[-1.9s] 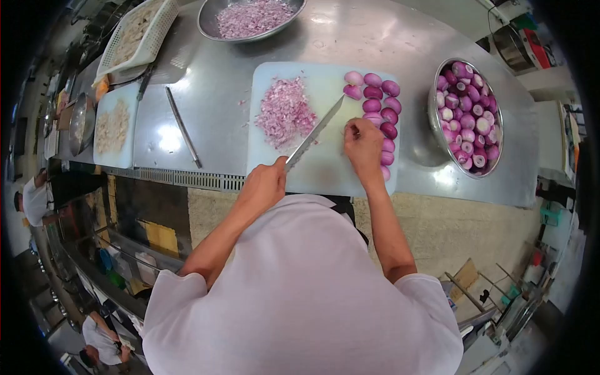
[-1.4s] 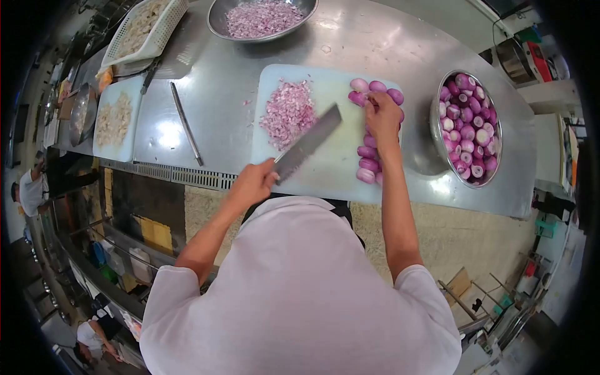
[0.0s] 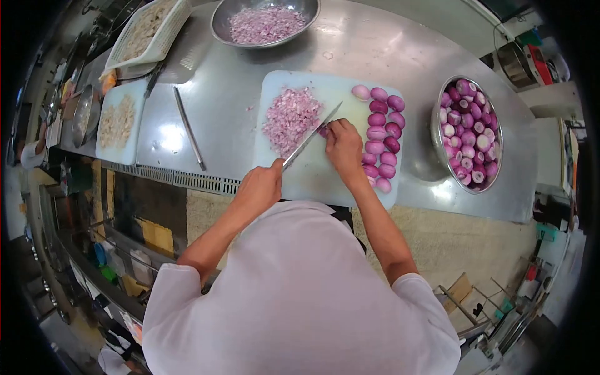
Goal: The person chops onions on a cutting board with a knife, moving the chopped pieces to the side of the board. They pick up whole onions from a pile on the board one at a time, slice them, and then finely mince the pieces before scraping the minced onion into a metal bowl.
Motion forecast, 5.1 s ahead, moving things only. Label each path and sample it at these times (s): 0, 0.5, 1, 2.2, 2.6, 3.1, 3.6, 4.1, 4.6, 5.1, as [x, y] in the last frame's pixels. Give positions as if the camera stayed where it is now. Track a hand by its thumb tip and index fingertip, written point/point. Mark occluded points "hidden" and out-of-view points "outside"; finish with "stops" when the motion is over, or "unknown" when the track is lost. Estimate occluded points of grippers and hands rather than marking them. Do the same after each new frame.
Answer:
large kitchen knife: [308, 138] [315, 140] [318, 142] [317, 143] [309, 138] [311, 143] [314, 146] [316, 146] [304, 128] [300, 123]
pale pink onion half: [361, 92] [361, 92] [361, 92] [361, 92] [361, 92] [361, 92] [361, 92] [361, 92] [361, 92] [327, 127]
right hand: [331, 128]/[330, 124] [336, 135]/[335, 131] [337, 135]/[337, 133] [336, 133]/[334, 130] [336, 134]/[334, 131] [332, 133]/[331, 130] [335, 136]/[334, 135] [340, 139]/[340, 139] [372, 90]/[371, 83] [332, 125]/[330, 120]

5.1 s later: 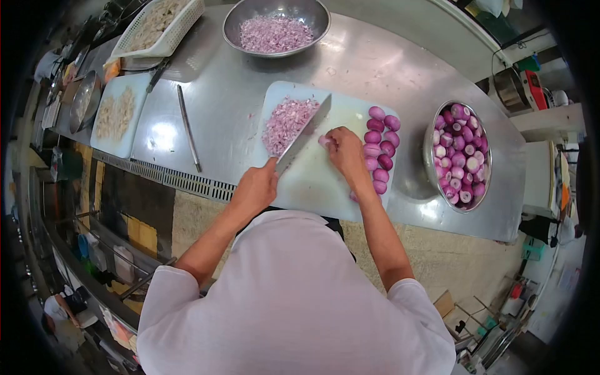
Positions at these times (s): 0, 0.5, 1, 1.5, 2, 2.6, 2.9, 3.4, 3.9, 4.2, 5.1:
large kitchen knife: [302, 135] [315, 141] [319, 144] [320, 148] [320, 152] [312, 146] [318, 150] [324, 152] [321, 138] [326, 137] [344, 132]
pale pink onion half: [325, 141] [325, 142] [325, 144] [326, 140] [327, 141] [326, 143] [327, 145] [330, 146] [328, 144] [324, 148] [328, 153]
left hand: [275, 173]/[274, 166] [285, 175]/[284, 169] [283, 178]/[283, 173] [281, 183]/[284, 175] [279, 186]/[286, 174] [277, 183]/[280, 174] [281, 183]/[284, 172] [290, 182]/[292, 175] [290, 175]/[290, 168] [298, 169]/[298, 163] [317, 163]/[314, 157]
right hand: [331, 140]/[329, 134] [331, 140]/[329, 134] [330, 143]/[331, 138] [333, 146]/[333, 142] [334, 149]/[335, 147] [336, 147]/[336, 144] [337, 144]/[336, 142] [337, 146]/[337, 144] [338, 146]/[336, 145] [330, 152]/[328, 150] [335, 152]/[334, 151]

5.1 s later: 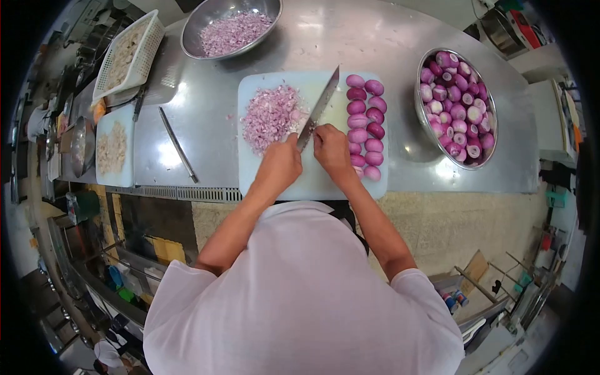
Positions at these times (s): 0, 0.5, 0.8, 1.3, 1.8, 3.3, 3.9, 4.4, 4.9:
large kitchen knife: [318, 110] [309, 126] [284, 116] [296, 117] [304, 109] [309, 107] [310, 107] [301, 106] [310, 109]
purple onion half: [354, 148] [349, 148] [317, 139] [300, 135] [302, 134] [302, 134] [303, 135] [299, 137] [302, 140]
left hand: [297, 148]/[294, 143] [291, 158]/[287, 155] [267, 156]/[264, 151] [282, 155]/[281, 149] [288, 146]/[286, 140] [291, 144]/[289, 136] [292, 143]/[289, 140] [283, 147]/[280, 144] [294, 146]/[291, 143]
right hand: [318, 132]/[316, 131] [356, 148]/[354, 147] [323, 138]/[321, 134] [308, 132]/[305, 127] [309, 131]/[307, 129] [310, 132]/[307, 130] [310, 131]/[308, 129] [311, 134]/[305, 132] [310, 138]/[306, 135]

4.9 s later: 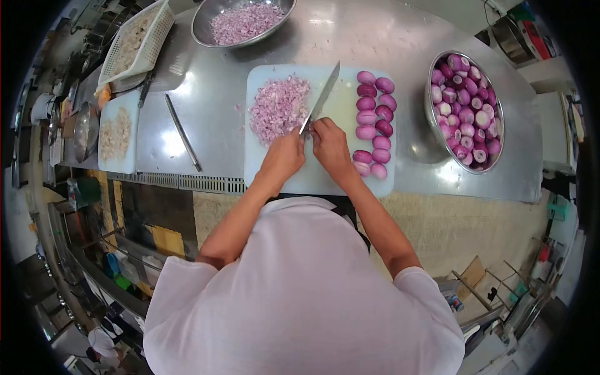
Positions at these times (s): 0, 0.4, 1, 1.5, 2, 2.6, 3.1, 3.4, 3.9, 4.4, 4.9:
large kitchen knife: [320, 102] [323, 103] [327, 104] [329, 105] [315, 122] [281, 118] [304, 106] [305, 105] [311, 102] [316, 99] [319, 102]
pale pink onion half: [361, 168] [361, 168] [361, 168] [361, 168] [357, 168] [307, 132] [299, 128] [303, 128] [305, 128] [308, 129] [310, 130]
left hand: [301, 138]/[298, 136] [303, 140]/[301, 137] [307, 137]/[306, 134] [309, 138]/[306, 136] [295, 152]/[292, 148] [261, 153]/[258, 147] [281, 147]/[279, 139] [286, 145]/[284, 137] [290, 141]/[286, 139] [291, 143]/[290, 140] [295, 143]/[294, 141]
right hand: [318, 132]/[315, 128] [320, 130]/[318, 128] [323, 131]/[321, 130] [325, 132]/[324, 132] [364, 171]/[364, 163] [315, 133]/[313, 128] [311, 127]/[305, 121] [314, 125]/[309, 121] [314, 128]/[311, 124] [315, 129]/[312, 127] [318, 130]/[315, 127]

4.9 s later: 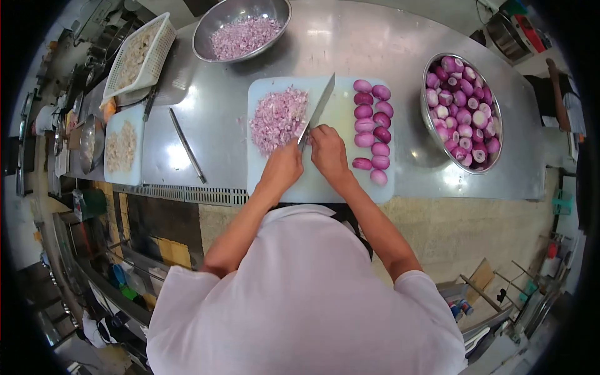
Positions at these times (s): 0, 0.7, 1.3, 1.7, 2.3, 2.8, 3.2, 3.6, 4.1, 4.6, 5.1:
large kitchen knife: [317, 112] [311, 111] [317, 112] [308, 113] [316, 115] [323, 111] [307, 125] [300, 116] [303, 115] stops
purple onion half: [362, 163] [362, 163] [362, 163] [362, 163] [362, 163] [362, 163] [360, 164] [310, 138] stops
left hand: [295, 153]/[294, 151] [291, 152]/[289, 146] [298, 149]/[296, 145] [289, 154]/[286, 150] [297, 154]/[294, 152] [307, 147]/[303, 145] [291, 157]/[286, 155] [281, 155]/[278, 149] [286, 159]/[283, 156] [289, 158]/[284, 156] [292, 156]/[287, 155]
right hand: [317, 139]/[314, 137] [319, 139]/[316, 139] [316, 138]/[313, 137] [315, 138]/[312, 137] [317, 143]/[315, 143] [324, 147]/[323, 146] [365, 168]/[361, 159] [314, 142]/[312, 133] [312, 138]/[305, 133] [312, 138]/[308, 133] [313, 136]/[310, 133]

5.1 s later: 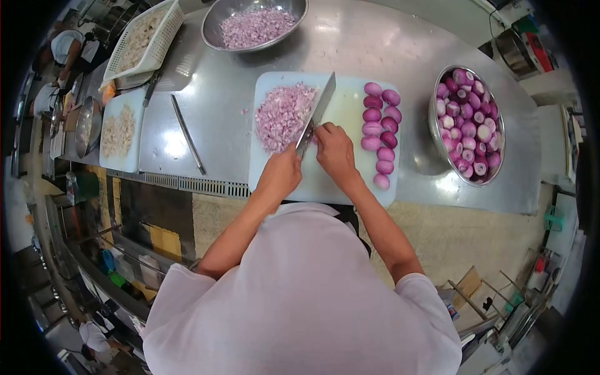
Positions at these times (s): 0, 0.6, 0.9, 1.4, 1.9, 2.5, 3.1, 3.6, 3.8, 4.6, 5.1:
large kitchen knife: [317, 112] [325, 114] [328, 117] [318, 114] [328, 117] [318, 113] [327, 115] [333, 117] [334, 116] [310, 111] [319, 115]
purple onion half: [314, 139] [317, 143] [319, 142] [316, 140] [318, 142] [316, 139] [319, 143] [323, 146] [324, 146] hidden hidden
light purple onion half: [371, 143] [371, 143] [371, 143] [371, 143] [371, 143] [371, 143] [371, 143] [371, 143] [371, 143] [330, 140] [319, 140]
left hand: [299, 155]/[294, 153] [302, 154]/[298, 152] [303, 156]/[300, 154] [293, 157]/[291, 150] [302, 156]/[301, 152] [294, 151]/[293, 142] [306, 153]/[303, 150] [312, 154]/[308, 151] [314, 153]/[310, 149] [289, 149]/[284, 147] [299, 154]/[293, 151]
right hand: [321, 135]/[318, 132] [324, 140]/[322, 138] [326, 140]/[324, 139] [324, 143]/[321, 138] [325, 138]/[322, 136] [325, 140]/[323, 139] [325, 142]/[323, 141] [329, 143]/[327, 143] [331, 146]/[330, 145] [339, 142]/[336, 135] [326, 135]/[322, 130]

